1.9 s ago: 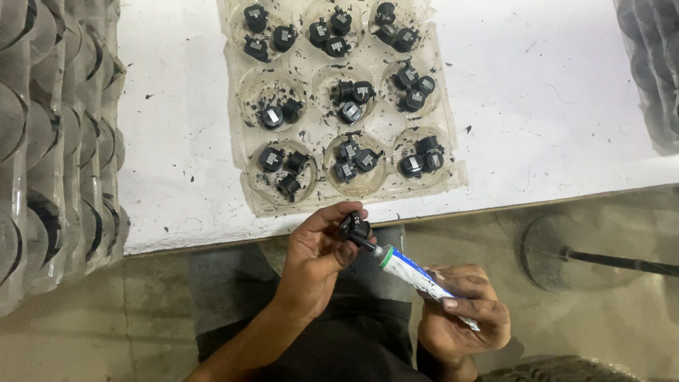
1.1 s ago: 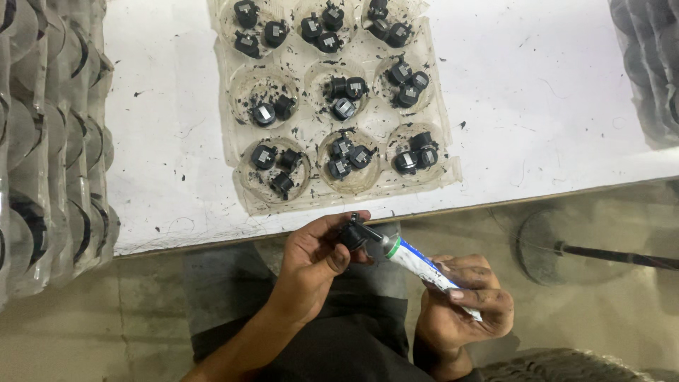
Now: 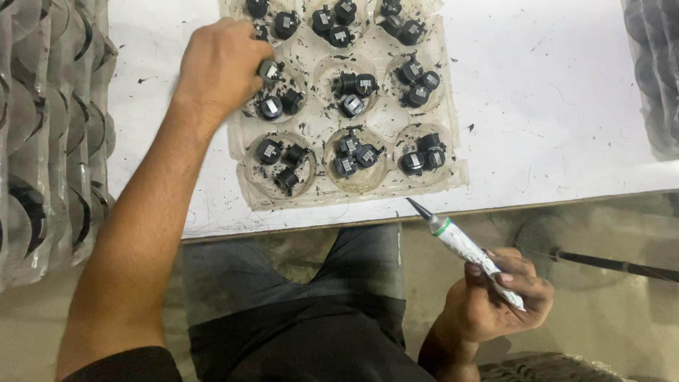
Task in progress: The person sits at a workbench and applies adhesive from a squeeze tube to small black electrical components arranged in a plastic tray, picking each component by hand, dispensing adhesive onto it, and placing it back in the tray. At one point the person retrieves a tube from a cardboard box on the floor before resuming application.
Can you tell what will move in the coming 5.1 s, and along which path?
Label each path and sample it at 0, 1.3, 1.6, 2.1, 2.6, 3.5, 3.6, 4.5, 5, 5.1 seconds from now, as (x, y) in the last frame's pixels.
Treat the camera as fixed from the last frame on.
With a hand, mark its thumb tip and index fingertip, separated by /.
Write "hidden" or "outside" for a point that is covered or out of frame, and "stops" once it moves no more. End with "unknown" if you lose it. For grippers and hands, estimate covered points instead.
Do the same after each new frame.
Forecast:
white and blue adhesive tube: (467, 250) (442, 244) (424, 273) (423, 260) (407, 211) (420, 222) (452, 205) (506, 115) (408, 264) (397, 263)
small black electrical component: (271, 107) (301, 185) (322, 216) (198, 141) (299, 220) (308, 221) (306, 220) (303, 222) (297, 228) (299, 230)
left hand: (256, 75)/(267, 59) (316, 195)/(282, 183) (340, 222)/(331, 192) (194, 147)/(195, 124) (302, 219)/(297, 197) (289, 226)/(304, 199) (293, 223)/(304, 200) (313, 228)/(307, 199) (311, 234)/(298, 202) (311, 235)/(298, 203)
right hand: (476, 264)/(506, 279) (455, 261)/(475, 252) (433, 278)/(469, 294) (435, 267)/(466, 280) (400, 230)/(392, 196) (358, 235)/(393, 234) (393, 215)/(427, 217) (489, 126)/(490, 104) (412, 268)/(435, 268) (411, 272)/(429, 276)

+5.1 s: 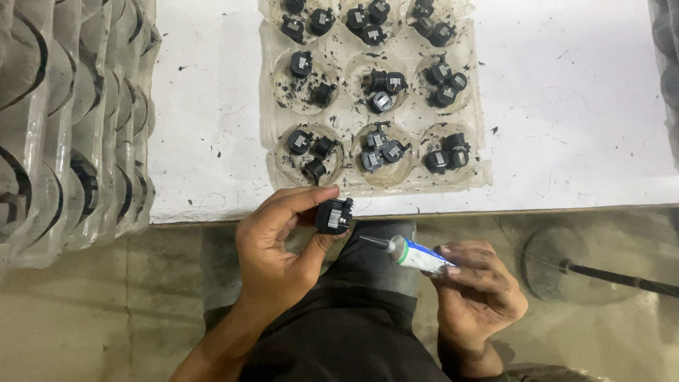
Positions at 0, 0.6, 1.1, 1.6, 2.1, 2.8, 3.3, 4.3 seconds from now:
white and blue adhesive tube: (420, 258) (407, 258) (407, 258) (407, 258) (414, 256) (440, 254) (451, 250) (442, 243)
small black electrical component: (333, 216) (338, 218) (337, 216) (335, 213) (351, 223) (319, 195) (290, 83) hidden
small black electrical component: (321, 93) (321, 93) (321, 93) (321, 93) (321, 93) (321, 93) (321, 93) (332, 83)
left hand: (341, 223)/(331, 192) (344, 228)/(338, 192) (344, 229)/(340, 190) (347, 230)/(339, 187) (350, 240)/(360, 208) (327, 212)/(321, 179) (302, 95)/(275, 88) (323, 90)/(338, 55)
right hand: (433, 267)/(453, 271) (422, 279)/(440, 287) (422, 279)/(441, 293) (427, 272)/(444, 293) (432, 269)/(450, 289) (445, 258)/(473, 287) (452, 257)/(476, 287) (447, 254)/(470, 280)

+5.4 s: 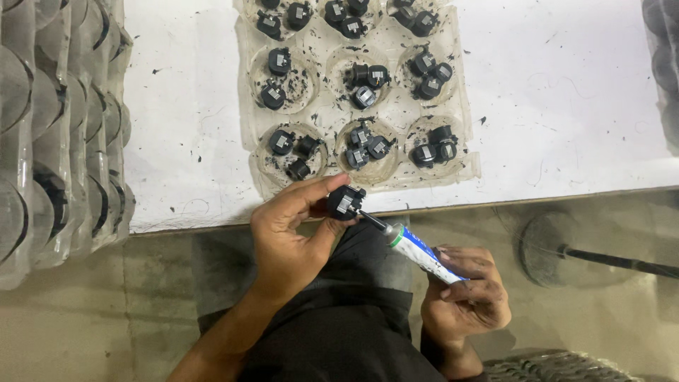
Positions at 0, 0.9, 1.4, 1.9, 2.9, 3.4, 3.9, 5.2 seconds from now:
white and blue adhesive tube: (417, 251) (413, 256) (427, 255) (419, 255) (439, 243) (438, 237) (430, 235) (403, 254)
small black electrical component: (345, 203) (346, 205) (356, 215) (358, 220) (301, 81) stops
small black electrical component: (298, 169) (298, 169) (298, 169) (298, 169) (298, 169) (298, 169) hidden (333, 209)
left hand: (347, 211)/(344, 176) (354, 221)/(350, 182) (364, 229)/(360, 191) (357, 234)/(369, 207) (302, 89)/(302, 66) (305, 166)/(294, 153) (302, 172)/(292, 146) (337, 218)/(336, 188)
right hand: (428, 255)/(452, 286) (430, 259)/(453, 293) (442, 263)/(462, 291) (435, 256)/(455, 290) (444, 257)/(470, 284) (443, 251)/(468, 277) (434, 252)/(460, 277) (421, 255)/(441, 292)

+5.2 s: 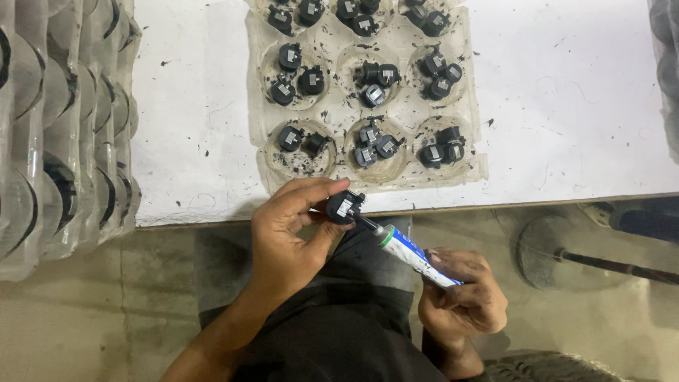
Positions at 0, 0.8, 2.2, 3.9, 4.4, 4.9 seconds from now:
white and blue adhesive tube: (410, 254) (411, 255) (437, 249) outside (497, 338) (473, 303)
small black electrical component: (344, 207) (344, 206) (305, 175) hidden (309, 177) (309, 177)
left hand: (346, 216)/(346, 185) (346, 221)/(346, 185) (314, 185)/(307, 158) unknown
right hand: (428, 255)/(447, 292) (432, 263)/(453, 295) (448, 256)/(477, 289) outside (509, 331)/(519, 333) (477, 294)/(485, 294)

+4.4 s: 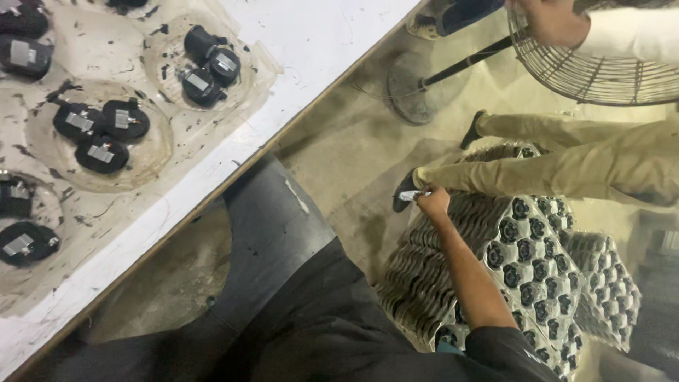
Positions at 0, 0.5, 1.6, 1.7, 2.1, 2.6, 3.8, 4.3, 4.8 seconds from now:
white and blue adhesive tube: (412, 195) (378, 185) (353, 177) (350, 166) (285, 205) (223, 282) (211, 303) (240, 261) (180, 271)
right hand: (415, 183)/(423, 179) (376, 175)/(381, 170) (356, 170)/(364, 166) (355, 164)/(365, 164) (304, 211)/(328, 207) (252, 277)/(277, 267) (232, 297)/(256, 280) (251, 264)/(275, 244) (198, 267)/(222, 252)

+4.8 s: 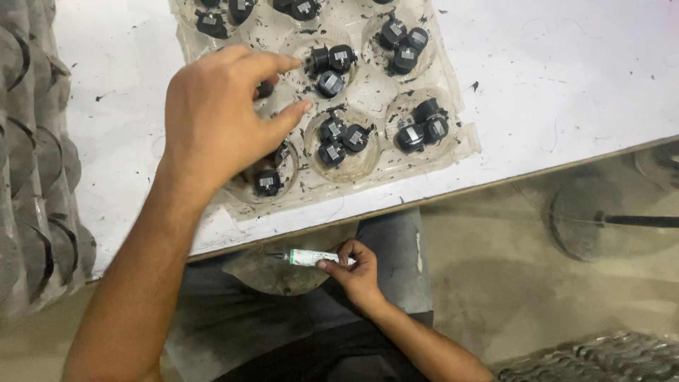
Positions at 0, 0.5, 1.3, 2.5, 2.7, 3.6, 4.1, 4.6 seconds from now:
white and blue adhesive tube: (310, 258) (309, 248) (390, 258) (377, 262) (379, 266) (389, 268) stops
small black electrical component: (319, 59) (298, 120) (262, 224) (295, 224) (298, 228) (305, 233) (315, 249) (311, 249)
left hand: (303, 109)/(293, 71) (307, 67)/(315, 55) (288, 231)/(253, 199) (299, 235)/(291, 197) (302, 240)/(295, 202) (321, 250)/(306, 207) (316, 266)/(325, 227) (309, 256)/(329, 227)
right hand: (322, 263)/(344, 263) (313, 250)/(335, 251) (399, 275)/(434, 280) (390, 266)/(422, 295) (396, 269)/(424, 300) (407, 282)/(437, 304) (410, 292)/(442, 307) (410, 280)/(442, 303)

